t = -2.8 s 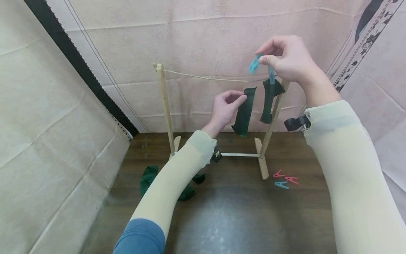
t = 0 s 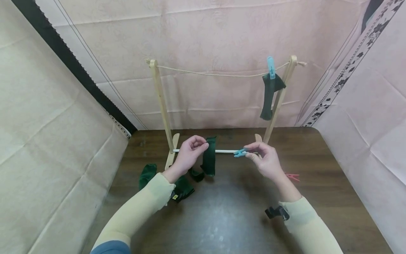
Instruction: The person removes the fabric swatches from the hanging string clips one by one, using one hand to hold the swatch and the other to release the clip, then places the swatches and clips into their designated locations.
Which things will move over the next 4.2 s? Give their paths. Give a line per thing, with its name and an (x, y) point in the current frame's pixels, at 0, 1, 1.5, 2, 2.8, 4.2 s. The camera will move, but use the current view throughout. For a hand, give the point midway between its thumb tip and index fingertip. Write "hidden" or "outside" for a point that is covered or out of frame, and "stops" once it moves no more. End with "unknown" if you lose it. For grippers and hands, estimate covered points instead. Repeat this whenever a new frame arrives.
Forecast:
dark green fabric swatch: (209, 157) (208, 183) stops
blue clothespin: (240, 153) (247, 164) (247, 164) (247, 165) (255, 169) (281, 189)
left hand: (206, 144) (211, 166) (211, 162) (214, 162) (213, 160) (212, 157)
right hand: (244, 151) (249, 161) (249, 162) (249, 162) (257, 166) (285, 191)

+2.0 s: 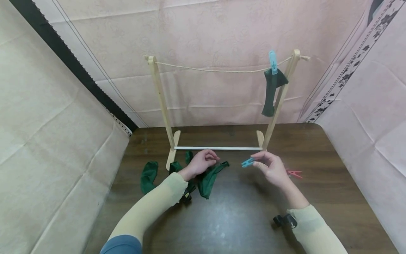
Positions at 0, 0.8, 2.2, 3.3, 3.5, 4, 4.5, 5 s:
blue clothespin: (248, 163) (257, 167) (283, 187) stops
left hand: (215, 159) (214, 158) (213, 154) (216, 147) (223, 138) (252, 100) (266, 76) (268, 74)
right hand: (251, 160) (258, 164) (287, 188) (292, 172) (293, 157) (284, 95) (274, 45) (268, 53)

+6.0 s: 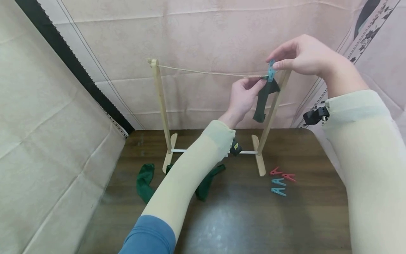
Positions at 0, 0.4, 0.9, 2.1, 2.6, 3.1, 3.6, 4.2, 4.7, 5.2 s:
dark green fabric swatch: (263, 99) (262, 98) (261, 101) (250, 105) (245, 125) (230, 155) (212, 177) (211, 187) (200, 190) (197, 195)
blue clothespin: (271, 72) (270, 71) (270, 70) (269, 58) (267, 89) (259, 137) (251, 165) (251, 177) (249, 178) (249, 180)
left hand: (264, 79) (263, 79) (262, 82) (253, 88) (248, 111) (232, 140) (212, 162) (208, 171) (191, 175) (182, 184)
right hand: (269, 62) (268, 62) (268, 60) (273, 48) (274, 83) (263, 134) (254, 165) (253, 176) (253, 177) (252, 180)

